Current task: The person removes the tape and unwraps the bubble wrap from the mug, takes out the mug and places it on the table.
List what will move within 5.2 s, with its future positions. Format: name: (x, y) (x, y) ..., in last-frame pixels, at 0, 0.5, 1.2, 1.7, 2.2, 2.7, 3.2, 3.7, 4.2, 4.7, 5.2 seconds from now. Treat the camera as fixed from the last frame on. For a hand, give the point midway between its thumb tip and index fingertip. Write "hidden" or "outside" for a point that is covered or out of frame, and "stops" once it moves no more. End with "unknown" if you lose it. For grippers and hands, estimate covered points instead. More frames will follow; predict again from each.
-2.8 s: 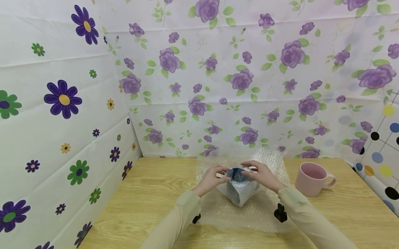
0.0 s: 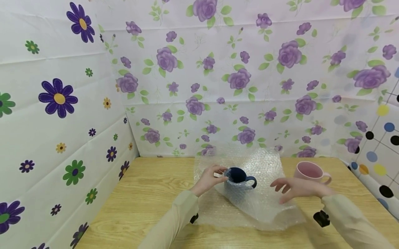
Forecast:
clear bubble wrap sheet: (249, 192) (249, 191) (248, 191) (246, 191) (245, 191) (244, 191) (243, 191) (243, 191) stops
left hand: (225, 172) (225, 172) (225, 172) (225, 172) (225, 172) (225, 172) (226, 171) (227, 170) (221, 168) (216, 172) (212, 173)
right hand: (271, 191) (261, 175) (242, 165) (238, 168) (237, 169) (238, 172) stops

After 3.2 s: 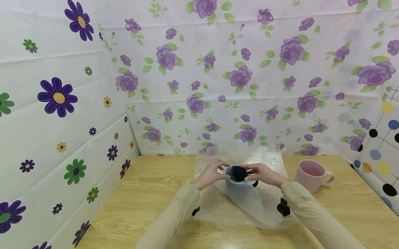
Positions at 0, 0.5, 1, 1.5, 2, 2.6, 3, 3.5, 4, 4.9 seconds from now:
left hand: (227, 170) (227, 169) (222, 167) (217, 171) (213, 172) (209, 180) (205, 186) (204, 195) (204, 197) (204, 198)
right hand: (239, 171) (239, 171) (240, 171) (240, 171) (240, 171) (240, 171) (240, 170) (240, 171) (240, 170) (247, 176)

